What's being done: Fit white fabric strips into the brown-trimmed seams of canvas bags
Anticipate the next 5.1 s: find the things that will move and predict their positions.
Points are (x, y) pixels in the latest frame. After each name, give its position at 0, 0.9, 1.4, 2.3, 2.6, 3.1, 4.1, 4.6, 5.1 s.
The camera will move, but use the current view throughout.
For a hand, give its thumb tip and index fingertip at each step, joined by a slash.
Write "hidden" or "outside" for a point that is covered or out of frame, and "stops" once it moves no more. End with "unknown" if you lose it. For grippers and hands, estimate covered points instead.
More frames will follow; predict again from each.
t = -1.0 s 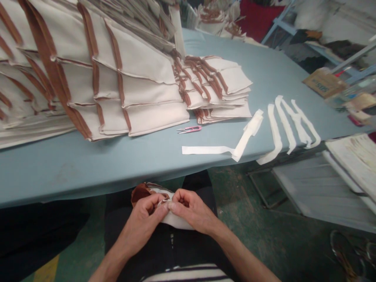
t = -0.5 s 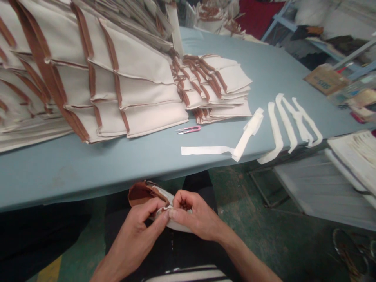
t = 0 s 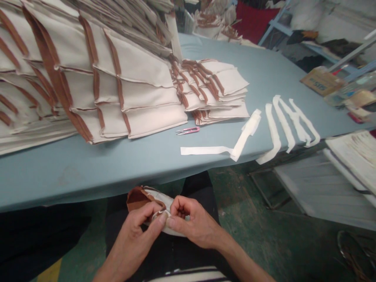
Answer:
canvas bag with brown trim: (162, 210) (164, 224) (166, 237) (163, 246) (164, 250) (170, 247) (171, 239) (172, 243) (171, 242)
right hand: (158, 226)/(174, 220) (165, 210)/(163, 206) (151, 227)/(149, 225) (156, 225)/(166, 236) (159, 227)/(167, 235) (171, 224)/(170, 230) (168, 215)/(169, 218) (170, 220)/(173, 221) (165, 212)/(172, 218)

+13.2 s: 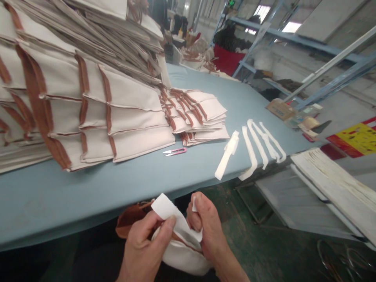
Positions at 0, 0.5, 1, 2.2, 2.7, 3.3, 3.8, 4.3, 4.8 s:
canvas bag with brown trim: (173, 247) (165, 251) (173, 250) (166, 263) (158, 256) (154, 256) (158, 241) (152, 243) (155, 241)
white fabric strip: (178, 219) (163, 219) (174, 216) (165, 232) (167, 230) (165, 236) (179, 242) (174, 236) (177, 238)
left hand: (172, 217)/(174, 228) (168, 229)/(170, 248) (178, 228)/(180, 249) (164, 237)/(172, 242) (162, 245)/(154, 242) (154, 241)/(147, 271) (160, 223)/(154, 255) (156, 223)/(151, 251) (157, 225)/(150, 256)
right hand: (197, 194)/(194, 212) (166, 217)/(165, 223) (176, 209)/(174, 220) (163, 225)/(160, 221) (168, 219)/(169, 230) (166, 225)/(170, 236) (173, 236)/(179, 250) (167, 227)/(172, 238) (165, 228)/(172, 238)

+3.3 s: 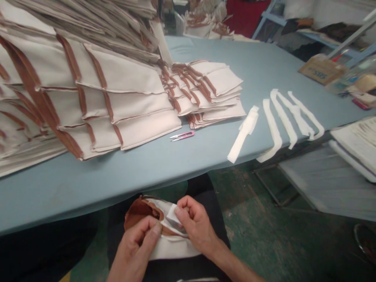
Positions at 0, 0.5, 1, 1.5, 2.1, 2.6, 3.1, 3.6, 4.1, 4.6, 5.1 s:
canvas bag with brown trim: (164, 233) (163, 223) (158, 224) (162, 223) (162, 223) (162, 227) (162, 233) (162, 239) (161, 244) (161, 246) (163, 251)
white fabric strip: (175, 217) (183, 225) (180, 219) (183, 221) (180, 222) (180, 241) (180, 246) (182, 252) (182, 256) (183, 260) (184, 265)
left hand: (163, 222)/(160, 245) (163, 207)/(162, 235) (161, 206)/(160, 231) (163, 208)/(159, 234) (162, 211)/(164, 233) (156, 213)/(160, 238) (164, 229)/(169, 235) (162, 232)/(167, 238) (160, 234)/(165, 239) (160, 233)/(159, 245) (161, 235)/(159, 252)
right hand: (174, 208)/(180, 217) (177, 220)/(184, 233) (172, 211)/(178, 221) (170, 211)/(179, 220) (169, 208)/(177, 217) (164, 213)/(170, 212) (162, 217)/(166, 217) (159, 219)/(165, 219) (159, 222)/(164, 222) (158, 224)/(164, 224) (159, 227)/(165, 226)

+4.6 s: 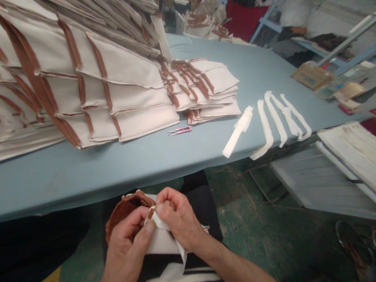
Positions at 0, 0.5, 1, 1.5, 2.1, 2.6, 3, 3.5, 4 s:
canvas bag with brown trim: (157, 229) (159, 233) (160, 234) (155, 226) (152, 248) (151, 251) (150, 249) (155, 252) (155, 264)
white fabric strip: (177, 240) (179, 245) (173, 250) (178, 236) (161, 267) (151, 272) (158, 263) (169, 263) (159, 274)
left hand: (156, 216)/(155, 229) (157, 219)/(155, 235) (154, 219)/(155, 238) (156, 213)/(157, 231) (145, 224)/(150, 234) (146, 229)/(129, 256) (130, 215)/(141, 248) (146, 236)/(157, 240) (135, 232)/(149, 244)
right hand: (155, 207)/(160, 209) (156, 210)/(161, 212) (151, 211)/(156, 214) (158, 191)/(155, 201) (122, 266)/(126, 222) (127, 244)/(170, 231) (137, 239)/(170, 233) (159, 238)/(173, 235) (145, 251)/(164, 239)

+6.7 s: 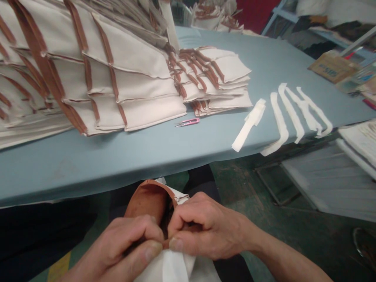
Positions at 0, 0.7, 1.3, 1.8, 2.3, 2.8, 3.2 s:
canvas bag with brown trim: (168, 243) (175, 237) (171, 244) (173, 272) outside outside hidden
white fabric strip: (175, 267) (177, 266) (171, 274) outside outside outside hidden
left hand: (157, 240)/(150, 263) (162, 238)/(156, 240) (152, 222)/(146, 248) (164, 245)/(129, 272) outside outside unknown
right hand: (165, 251)/(179, 249) (169, 247)/(185, 246) (165, 254)/(178, 246) (157, 279)/(181, 262) outside/(182, 274) unknown

